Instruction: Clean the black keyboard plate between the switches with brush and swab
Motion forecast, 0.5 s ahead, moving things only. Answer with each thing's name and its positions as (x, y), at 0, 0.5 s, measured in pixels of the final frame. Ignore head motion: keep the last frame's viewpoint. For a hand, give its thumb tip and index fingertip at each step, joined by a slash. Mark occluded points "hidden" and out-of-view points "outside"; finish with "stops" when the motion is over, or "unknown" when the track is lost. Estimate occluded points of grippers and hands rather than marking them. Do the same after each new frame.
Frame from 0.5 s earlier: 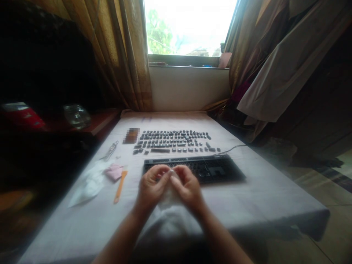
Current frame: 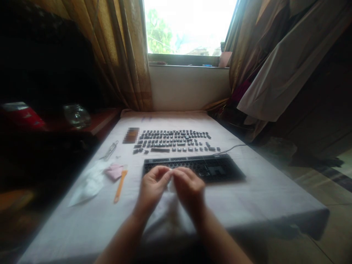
right hand: (177, 175)/(170, 174) (177, 171)/(177, 168)

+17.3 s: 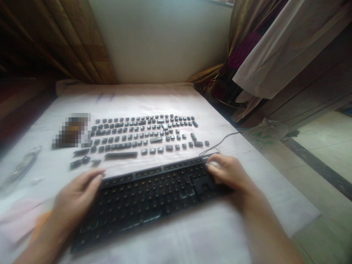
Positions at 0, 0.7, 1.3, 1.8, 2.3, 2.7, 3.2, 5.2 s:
white cleaning wipe: (214, 164) (214, 164) (215, 164) (214, 164) (214, 165) (232, 160) (230, 165) (229, 166)
black keyboard without keycaps: (155, 199) (155, 199) (155, 199) (155, 199) (156, 198) (158, 197) (154, 200) (160, 188)
left hand: (99, 178)/(102, 172) (99, 178)/(102, 172) (99, 179)/(101, 173) (99, 178)/(102, 173) (100, 178)/(101, 173) (101, 177)/(102, 173) (98, 177)/(101, 172) (191, 205)/(196, 195)
right hand: (210, 165)/(208, 166) (210, 165)/(208, 166) (210, 165)/(208, 166) (211, 165)/(208, 167) (210, 166)/(208, 167) (224, 155)/(224, 156) (218, 163)/(222, 165) (221, 166)/(222, 169)

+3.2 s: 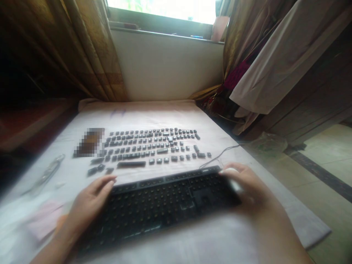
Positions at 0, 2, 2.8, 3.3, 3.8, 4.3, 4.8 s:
black keyboard without keycaps: (162, 206) (167, 195) stops
left hand: (112, 183)/(113, 179) (196, 213)/(201, 204) stops
right hand: (220, 172)/(224, 174) (224, 176)/(225, 179) (226, 181)/(228, 186) (227, 181)/(226, 185) stops

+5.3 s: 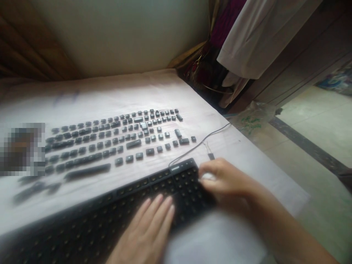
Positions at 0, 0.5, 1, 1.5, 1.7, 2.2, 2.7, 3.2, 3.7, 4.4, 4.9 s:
white cleaning wipe: (208, 177) (204, 175) (199, 180) (199, 181) (198, 182) (198, 182) (215, 174) (205, 190) stops
left hand: (156, 230)/(173, 212) (162, 231)/(174, 211) (164, 231)/(174, 213) (164, 232)/(174, 214) stops
right hand: (205, 181)/(200, 185) (198, 174)/(197, 179) (193, 180)/(192, 185) (193, 179)/(192, 184) (192, 179)/(191, 185) (193, 179)/(191, 185) (206, 172)/(205, 178) (199, 187)/(200, 194) (198, 186)/(197, 192) (198, 188)/(200, 197) (199, 186)/(200, 194)

